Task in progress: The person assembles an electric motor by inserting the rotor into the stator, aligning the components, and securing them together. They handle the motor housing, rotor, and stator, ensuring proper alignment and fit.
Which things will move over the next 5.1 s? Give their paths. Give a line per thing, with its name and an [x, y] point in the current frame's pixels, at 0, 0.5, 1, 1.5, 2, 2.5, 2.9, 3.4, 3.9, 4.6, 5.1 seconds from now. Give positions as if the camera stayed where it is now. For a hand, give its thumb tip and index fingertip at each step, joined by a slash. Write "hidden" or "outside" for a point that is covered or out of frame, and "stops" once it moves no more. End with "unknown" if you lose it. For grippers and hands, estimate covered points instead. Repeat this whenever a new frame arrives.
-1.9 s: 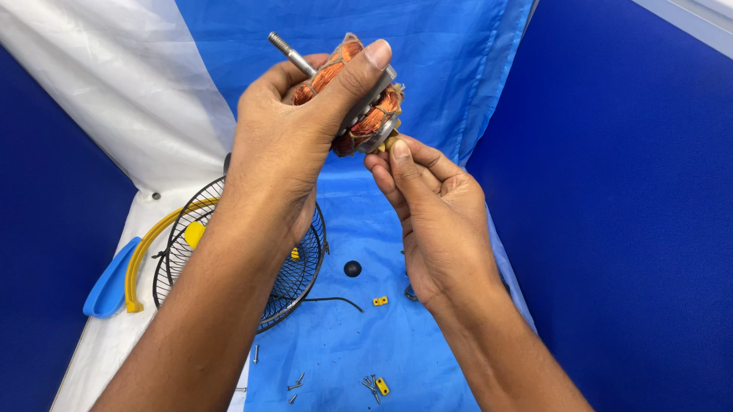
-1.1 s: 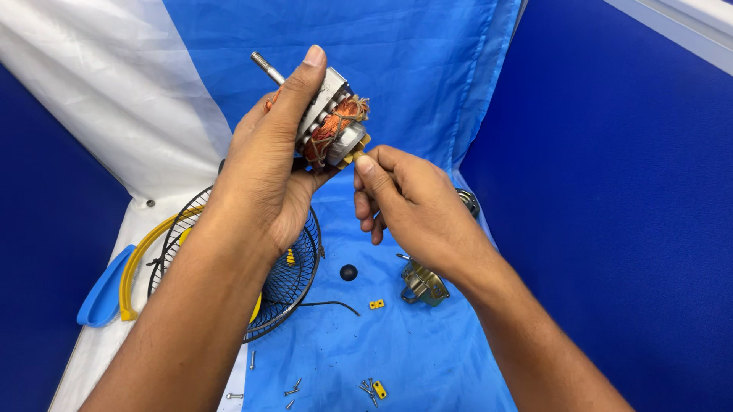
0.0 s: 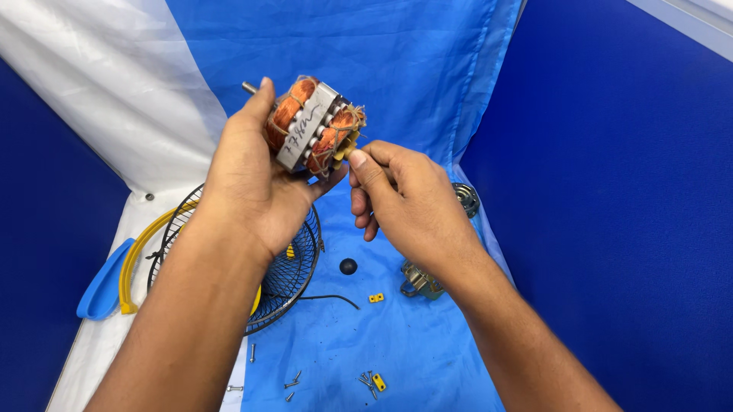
stator with copper windings: [312, 127] [331, 168] [315, 300] [305, 295] [313, 249] [286, 209] [299, 214] [303, 219] [312, 206] [331, 206] [332, 204]
metal rotor with shaft: [317, 130] [331, 171] [314, 303] [306, 292] [315, 243] [292, 209] [302, 215] hidden hidden hidden hidden
brass-colored motor housing cover: [423, 278] [423, 278] [423, 278] [419, 262] [392, 193] [332, 197] [314, 206] [309, 204] [293, 193] [321, 199] [322, 194]
left hand: [264, 83]/[313, 95] [262, 143]/[305, 146] [291, 274]/[324, 289] [279, 277]/[309, 290] [310, 239]/[317, 240] [316, 221]/[286, 209] [324, 222]/[305, 221] [329, 208]/[327, 228] [348, 245]/[331, 232] [339, 254]/[302, 208] [344, 257]/[315, 163]
right hand: [357, 153]/[351, 190] [383, 145]/[388, 190] [373, 273]/[388, 254] [411, 280]/[419, 245] [410, 197]/[377, 199] [370, 200]/[339, 200] [377, 154]/[323, 177] [364, 153]/[322, 173] [344, 139]/[308, 166] [353, 149]/[323, 184] [357, 147]/[326, 182]

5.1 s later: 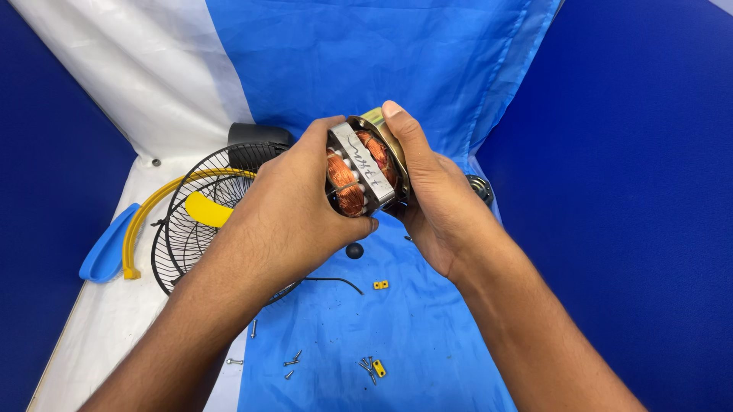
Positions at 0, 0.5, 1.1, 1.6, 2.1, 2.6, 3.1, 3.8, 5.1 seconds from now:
stator with copper windings: [361, 169] [364, 169] [357, 169] [348, 218] [351, 176] [369, 168] [405, 176] [407, 223] [400, 230]
metal rotor with shaft: hidden hidden hidden [351, 217] [355, 170] [374, 169] [394, 180] [393, 228] [390, 233]
brass-colored motor housing cover: [384, 152] hidden hidden [456, 199] [408, 286] stops
left hand: [370, 228]/[345, 122] [364, 219]/[346, 110] [384, 225]/[355, 116] [376, 256]/[356, 209] [376, 170]/[371, 177] [409, 212]/[350, 163] [381, 188]/[358, 185] [374, 229]/[361, 243] [369, 239]/[359, 253]
right hand: [398, 107]/[354, 145] [403, 103]/[357, 138] [405, 100]/[368, 137] [451, 172]/[447, 184] [399, 224]/[403, 202] [433, 140]/[370, 154] [428, 140]/[398, 150] [416, 199]/[395, 201] [417, 198]/[398, 203]

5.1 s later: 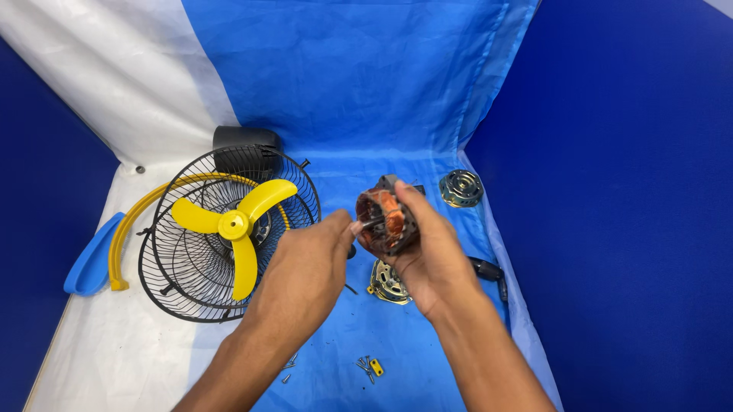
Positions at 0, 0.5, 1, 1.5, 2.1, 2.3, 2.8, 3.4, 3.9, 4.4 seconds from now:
stator with copper windings: [387, 217] [449, 202] [406, 237] [443, 217] [443, 171] [450, 175] [426, 188] [420, 196] [413, 197] [367, 204]
metal rotor with shaft: [377, 221] [294, 236] [353, 239] [414, 241] [379, 166] [358, 158] [381, 192] [412, 197] [406, 198] [372, 204]
left hand: [355, 228]/[346, 242] [261, 210]/[245, 243] [392, 210]/[371, 227] [423, 263]/[401, 237] [395, 190]/[369, 148] [381, 175]/[351, 142] [392, 197]/[375, 181] [388, 201]/[391, 194] [382, 199]/[368, 167] [400, 205]/[366, 181]
right hand: [403, 184]/[385, 190] [480, 175]/[446, 178] [434, 219]/[401, 217] [480, 205]/[435, 196] [487, 147]/[453, 141] [492, 154]/[460, 147] [443, 168]/[430, 162] [439, 170]/[417, 170] [444, 184]/[413, 172] [411, 188]/[391, 175]

